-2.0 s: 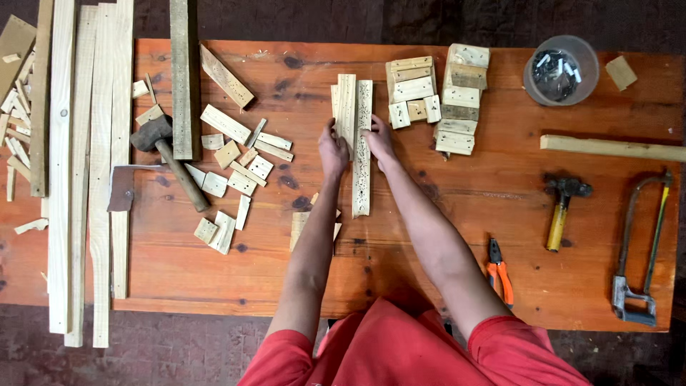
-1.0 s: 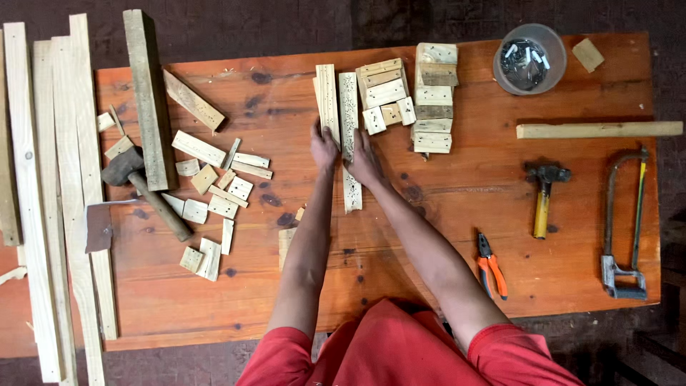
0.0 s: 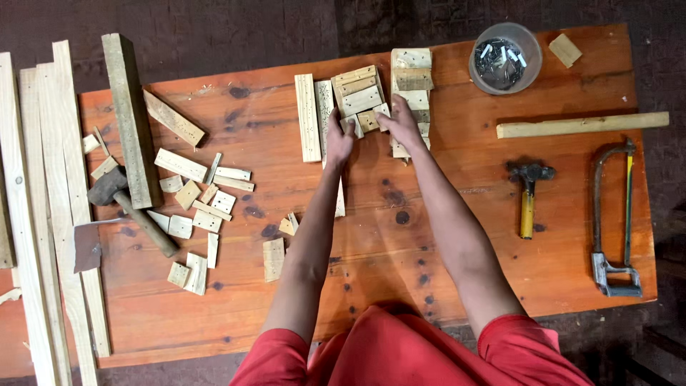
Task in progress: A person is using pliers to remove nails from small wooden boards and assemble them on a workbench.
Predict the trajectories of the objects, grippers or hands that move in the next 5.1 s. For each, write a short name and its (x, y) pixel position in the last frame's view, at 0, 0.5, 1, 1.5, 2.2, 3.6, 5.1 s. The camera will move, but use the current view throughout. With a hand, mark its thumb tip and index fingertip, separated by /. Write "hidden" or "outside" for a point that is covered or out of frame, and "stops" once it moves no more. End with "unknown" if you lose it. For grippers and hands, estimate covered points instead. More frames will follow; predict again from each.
nailed assembly of small boards: (360, 101) (361, 100) (384, 161) (430, 242) (440, 253) (427, 254) (429, 253)
small tan slat with nail holes: (358, 85) (361, 85) (388, 151) (453, 240) (483, 278) stops
left hand: (353, 119)/(336, 107) (354, 114)/(336, 105) (378, 182)/(357, 164) (415, 258)/(402, 239) (465, 272)/(442, 240) (446, 270)/(444, 238) (446, 266)/(444, 237)
right hand: (375, 116)/(393, 95) (371, 112)/(389, 97) (394, 176)/(411, 156) (443, 262)/(452, 238) (468, 266)/(488, 249) (482, 268)/(490, 249) (469, 269)/(478, 247)

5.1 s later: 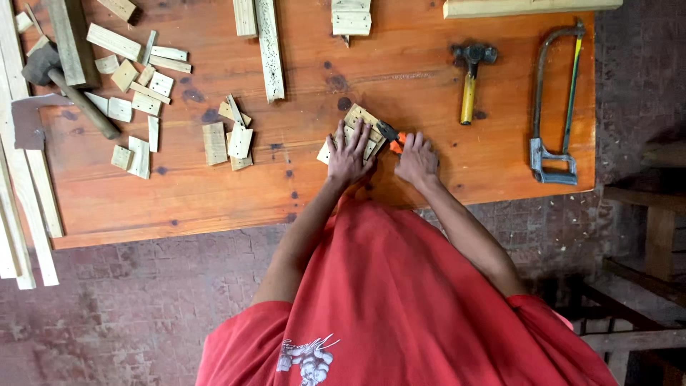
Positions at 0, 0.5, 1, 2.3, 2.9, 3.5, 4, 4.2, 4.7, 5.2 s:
orange-handled pliers: (398, 142) (399, 140) (397, 138) (397, 136) (394, 132) (403, 123) (431, 99) (448, 81) (456, 72) (447, 83)
small metal nail: hidden hidden hidden hidden hidden hidden (397, 59) (408, 50) outside hidden
left hand: (374, 158)/(370, 124) (373, 160)/(370, 124) (372, 161)/(369, 124) (372, 159)/(369, 123) (371, 161)/(370, 125) (382, 113)/(380, 103) (397, 59)/(394, 62) (402, 46)/(400, 47) outside outside/(415, 3)
right hand: (399, 163)/(409, 140) (400, 161)/(410, 132) (398, 159)/(410, 131) (398, 154)/(409, 138) (392, 155)/(405, 140) (397, 141)/(398, 128) (426, 120)/(422, 112) (439, 99)/(435, 90) (443, 84)/(440, 80) (432, 100)/(432, 96)

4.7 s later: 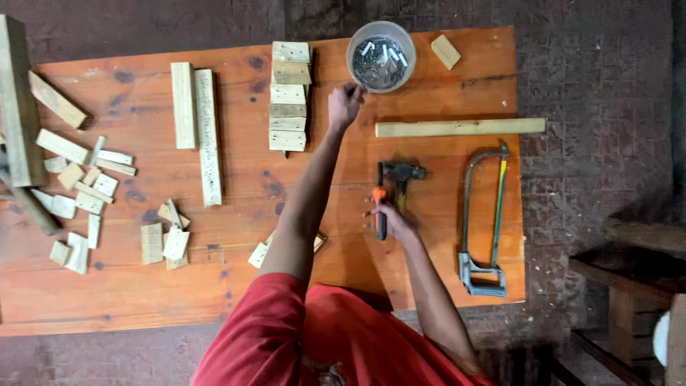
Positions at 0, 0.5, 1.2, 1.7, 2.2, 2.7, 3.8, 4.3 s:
nailed assembly of small boards: (288, 249) (288, 249) (289, 252) (291, 259) (288, 262) (286, 264) (280, 268) (280, 270)
orange-handled pliers: (379, 195) (374, 202) (323, 248) (326, 248) (324, 242) stops
left hand: (363, 87)/(365, 93) (339, 126)/(344, 128) (304, 239)/(284, 226) (314, 256)/(295, 233) stops
right hand: (366, 207)/(368, 198) (358, 219)/(362, 209) (326, 267)/(332, 243) (330, 267)/(335, 242) (331, 261)/(330, 232) (324, 264)/(329, 237) stops

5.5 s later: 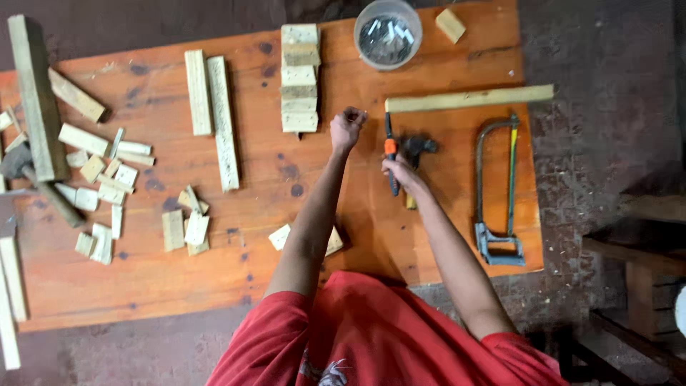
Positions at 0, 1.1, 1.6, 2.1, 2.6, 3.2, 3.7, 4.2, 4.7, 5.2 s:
orange-handled pliers: (390, 147) (376, 165) (350, 236) (352, 249) (355, 245) (328, 247) (321, 259) (326, 255) (328, 247) (328, 246)
small tan slat with nail holes: (333, 238) (333, 238) (333, 238) (329, 235) (329, 230) (232, 214) (206, 203) (212, 201) stops
left hand: (367, 114)/(364, 116) (320, 116)/(326, 121) (303, 219)/(300, 211) (328, 230)/(326, 212) (319, 218)/(321, 208) (231, 223)/(226, 219) (215, 214)/(200, 213) (242, 229)/(242, 226) (313, 241)/(296, 220) (318, 253)/(299, 229)
right hand: (379, 166)/(381, 157) (365, 183)/(368, 171) (346, 256)/(352, 239) (343, 267)/(349, 251) (344, 263)/(350, 246) (321, 269)/(324, 252) (314, 279)/(316, 263) (318, 276)/(323, 259) (326, 267)/(338, 245) (335, 268)/(339, 243)

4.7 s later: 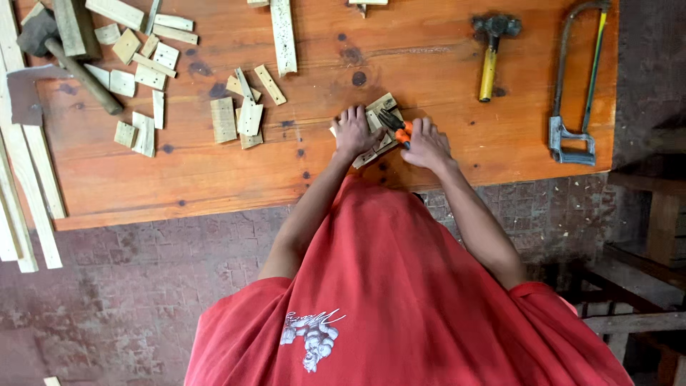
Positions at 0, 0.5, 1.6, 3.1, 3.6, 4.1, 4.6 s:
nailed assembly of small boards: (369, 131) (370, 140) stops
left hand: (383, 130)/(363, 108) (388, 142)/(367, 118) (381, 151)/(368, 122) (387, 148)/(370, 120) stops

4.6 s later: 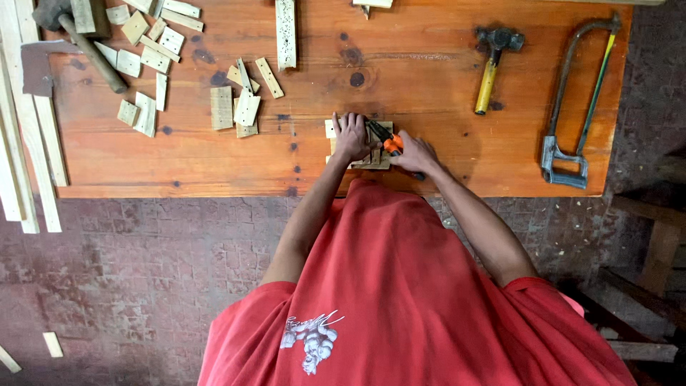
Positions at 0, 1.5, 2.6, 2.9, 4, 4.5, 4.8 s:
orange-handled pliers: (392, 144) (394, 144) (403, 130) (400, 129) (464, 72) (448, 88) (415, 123)
small metal nail: hidden hidden (391, 105) (375, 91) outside hidden hidden
left hand: (375, 145)/(363, 123) (374, 145)/(363, 123) (393, 112)/(391, 108) (380, 94)/(379, 96) outside outside/(433, 4) (365, 86)/(367, 82)
right hand: (391, 160)/(399, 143) (390, 162)/(400, 142) (397, 148)/(404, 136) (391, 152)/(394, 138) (451, 87)/(455, 76) (437, 105)/(437, 94) (409, 144)/(412, 130)

